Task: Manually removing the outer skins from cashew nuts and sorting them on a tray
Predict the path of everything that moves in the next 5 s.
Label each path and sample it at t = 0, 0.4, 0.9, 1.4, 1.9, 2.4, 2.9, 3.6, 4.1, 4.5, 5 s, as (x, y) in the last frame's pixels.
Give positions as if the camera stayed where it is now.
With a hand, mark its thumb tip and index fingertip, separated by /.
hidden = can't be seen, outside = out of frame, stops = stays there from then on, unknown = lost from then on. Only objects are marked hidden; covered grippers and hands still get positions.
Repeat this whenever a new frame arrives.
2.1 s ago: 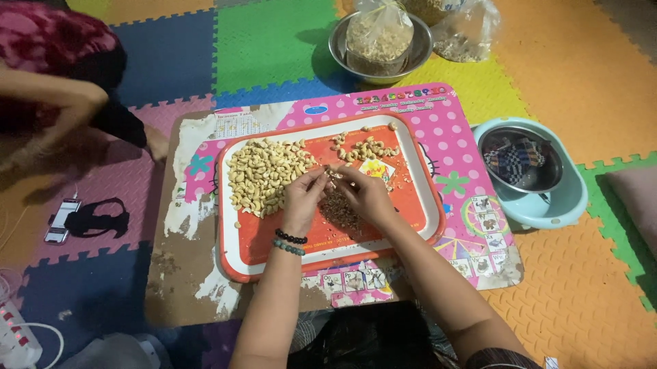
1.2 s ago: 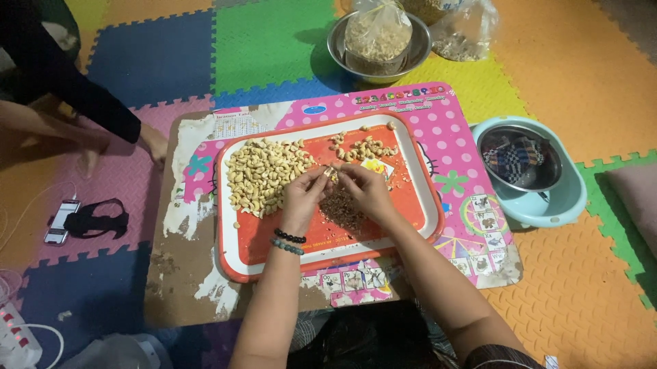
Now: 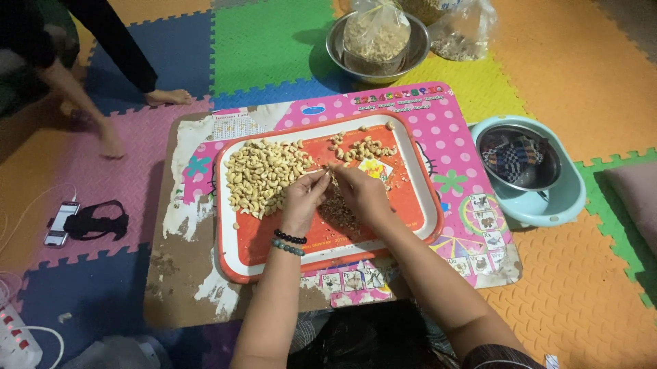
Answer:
left hand: (330, 174)/(329, 173) (327, 174)/(324, 169) (332, 176)/(322, 169) (302, 167)/(295, 155) (331, 179)/(333, 171) (329, 176)/(327, 167) (331, 177)/(327, 166) (330, 176)/(330, 172) (330, 174)/(327, 167) (331, 178)/(328, 173) (330, 173)/(326, 163)
right hand: (338, 176)/(334, 171) (334, 181)/(331, 167) (344, 179)/(338, 166) (397, 156)/(394, 123) (341, 178)/(348, 142) (352, 165)/(347, 150) (339, 181)/(333, 164) (343, 180)/(339, 169) (337, 181)/(332, 165) (341, 181)/(336, 169) (335, 180)/(331, 167)

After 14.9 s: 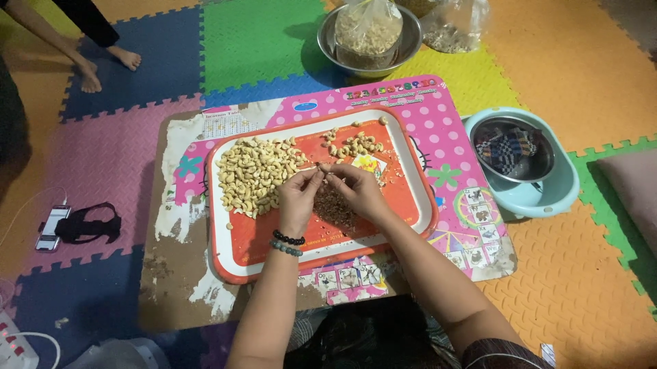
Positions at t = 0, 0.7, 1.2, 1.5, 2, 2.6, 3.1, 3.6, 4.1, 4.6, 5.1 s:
left hand: (321, 173)/(323, 172) (323, 172)/(323, 172) (321, 172)/(322, 169) (317, 171)/(318, 168) (318, 170)/(318, 169) (322, 171)/(322, 168) (322, 175)/(322, 168) (323, 175)/(319, 169) (322, 172)/(319, 169) (327, 176)/(322, 174) (295, 170)/(270, 163)
right hand: (327, 176)/(324, 169) (326, 176)/(324, 169) (333, 169)/(330, 162) (325, 178)/(324, 166) (327, 176)/(324, 170) (326, 176)/(324, 168) (335, 170)/(332, 166) (328, 175)/(327, 166) (329, 174)/(327, 168) (330, 175)/(329, 170) (349, 156)/(356, 127)

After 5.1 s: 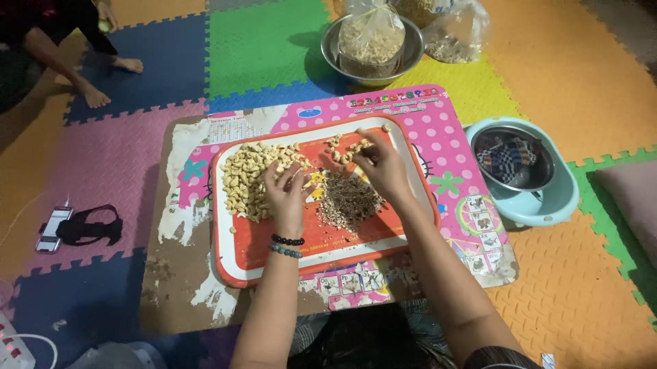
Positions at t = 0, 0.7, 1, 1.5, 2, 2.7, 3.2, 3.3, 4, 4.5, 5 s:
cashew nut: (354, 155) (329, 171) stops
left hand: (300, 173)/(275, 165) (330, 179)/(324, 161) (325, 176)/(322, 166) (326, 177)/(321, 169) stops
right hand: (354, 160)/(361, 131) (330, 175)/(334, 147) (341, 170)/(339, 162) (332, 180)/(333, 168) (337, 178)/(333, 171) (335, 178)/(334, 168) (333, 178)/(334, 172) (333, 177)/(333, 175) (333, 177)/(334, 170) (334, 174)/(333, 162) (335, 173)/(333, 163)

